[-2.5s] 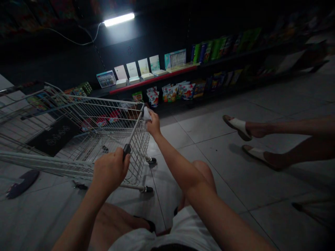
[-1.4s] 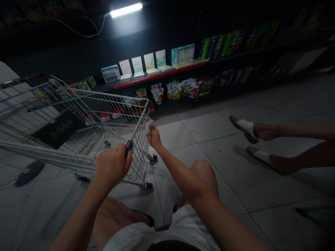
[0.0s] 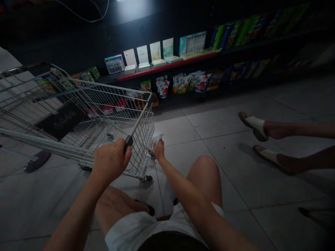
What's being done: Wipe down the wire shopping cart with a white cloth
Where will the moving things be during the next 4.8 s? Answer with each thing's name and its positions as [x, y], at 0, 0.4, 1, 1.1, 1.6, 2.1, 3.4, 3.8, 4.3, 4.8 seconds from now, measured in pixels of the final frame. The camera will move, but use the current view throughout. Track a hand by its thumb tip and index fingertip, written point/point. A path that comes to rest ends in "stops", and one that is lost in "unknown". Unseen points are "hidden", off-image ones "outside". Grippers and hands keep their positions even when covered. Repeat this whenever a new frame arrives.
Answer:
wire shopping cart: [92, 125] [92, 124] [84, 127] [84, 126] [83, 128] [76, 136] [108, 115] [116, 112] [123, 111] [125, 108]
white cloth: [157, 139] [151, 130] [137, 109] [140, 103] [137, 114] [143, 120] [152, 137] [156, 131] [156, 117] [147, 120]
left hand: [129, 147]/[121, 150] [129, 147]/[122, 151] [129, 149]/[123, 153] [129, 149]/[124, 153] [127, 157]/[121, 161] [118, 178]/[112, 186] [137, 130]/[129, 136] [133, 130]/[126, 138] [129, 133]/[120, 141] [119, 135]/[112, 140]

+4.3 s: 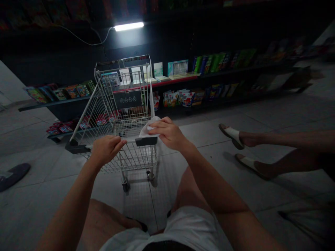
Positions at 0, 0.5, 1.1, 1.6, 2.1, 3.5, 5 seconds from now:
wire shopping cart: [120, 122] [123, 120] [130, 120] [132, 120] [133, 120] [122, 123] [122, 127]
white cloth: [150, 128] [142, 130] [151, 167] [148, 160] [142, 142] [130, 130] [140, 153]
left hand: [125, 142]/[116, 150] [117, 144]/[109, 149] [138, 156]/[124, 160] [135, 155]/[121, 160] [127, 157]/[115, 162] [112, 145]/[109, 150] [103, 146]/[98, 154]
right hand: [158, 132]/[146, 134] [150, 139]/[138, 133] [149, 174]/[146, 164] [143, 171]/[139, 160] [140, 153]/[135, 140] [133, 133]/[129, 129] [139, 161]/[135, 153]

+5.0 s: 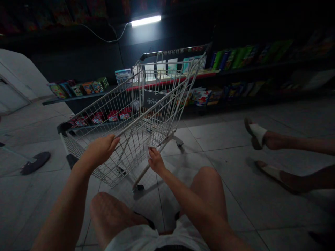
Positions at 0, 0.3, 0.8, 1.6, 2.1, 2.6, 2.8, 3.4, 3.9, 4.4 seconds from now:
white cloth: [151, 150] [146, 133] [145, 151] [134, 168] [144, 128] [153, 117] [149, 127] [153, 118] [153, 120] [178, 104]
left hand: [119, 140]/[114, 147] [122, 137]/[117, 146] [124, 136]/[118, 145] [124, 135]/[120, 144] [123, 136]/[119, 145] [122, 138]/[116, 148] [120, 140]/[114, 150] [137, 122]/[130, 131] [132, 126]/[125, 132] unknown
right hand: [150, 158]/[147, 149] [143, 143]/[142, 135] [145, 160]/[142, 154] [133, 165]/[137, 164] [141, 140]/[140, 127] [152, 128]/[150, 114] [146, 136]/[142, 125] [153, 127]/[148, 125] [152, 128]/[149, 120] [175, 114]/[172, 108]

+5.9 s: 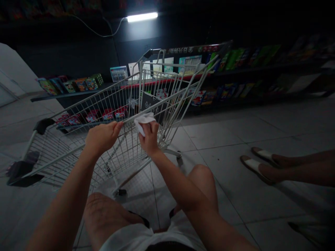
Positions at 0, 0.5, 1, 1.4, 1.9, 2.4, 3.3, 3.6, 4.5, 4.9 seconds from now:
wire shopping cart: [125, 125] [123, 124] [122, 126] [120, 127] [123, 126] [124, 126] [119, 126] [116, 123] [112, 125] [112, 123]
white cloth: [143, 121] [171, 96] [125, 122] [139, 116] [171, 109] [168, 132] [191, 74] [156, 123] [158, 128] [165, 109]
left hand: [122, 123]/[116, 129] [122, 123]/[115, 131] [124, 125]/[116, 134] [123, 124]/[118, 132] [122, 129]/[112, 138] [119, 129]/[110, 138] [104, 133]/[95, 141] [142, 109]/[137, 114] [149, 110]/[138, 112] [145, 114]/[132, 116]
right hand: [140, 132]/[137, 121] [167, 110]/[165, 97] [128, 135]/[119, 129] [139, 127]/[132, 115] [168, 119]/[169, 107] [167, 138]/[165, 128] [186, 90]/[188, 71] [157, 130]/[152, 120] [155, 137]/[152, 128] [161, 124]/[156, 111]

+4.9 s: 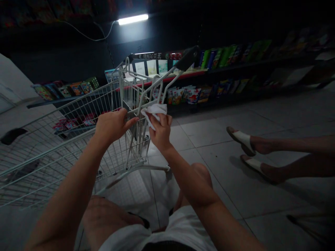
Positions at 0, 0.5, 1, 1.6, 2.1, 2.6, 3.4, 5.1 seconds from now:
wire shopping cart: [102, 130] [96, 133] [93, 134] [93, 133] [96, 131] [94, 132] [79, 140] [108, 125]
white cloth: [154, 112] [140, 156] [133, 163] [151, 104] [168, 107] [153, 132] [118, 92] hidden
left hand: [134, 119]/[122, 121] [131, 119]/[121, 121] [129, 117]/[120, 121] [128, 115]/[120, 122] [143, 103]/[135, 108] [136, 111]/[128, 118] [102, 132]/[102, 140] [66, 126]/[70, 125]
right hand: [151, 127]/[146, 115] [141, 164]/[134, 156] [136, 172]/[127, 166] [149, 116]/[143, 103] [166, 117]/[164, 103] [157, 137]/[152, 131] [119, 99]/[116, 97] unknown

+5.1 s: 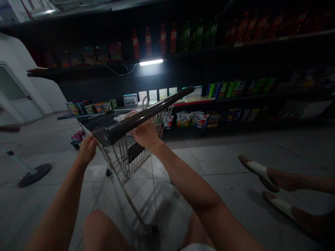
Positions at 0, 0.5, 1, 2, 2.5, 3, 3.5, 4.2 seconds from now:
wire shopping cart: [128, 141] [120, 140] [126, 140] [135, 138] [132, 137] [124, 138] [121, 139] [120, 138]
white cloth: hidden [164, 119] [89, 122] [184, 88] [172, 94] [177, 96] [177, 95] [192, 105]
left hand: [100, 138]/[102, 138] [51, 146]/[80, 127] unknown

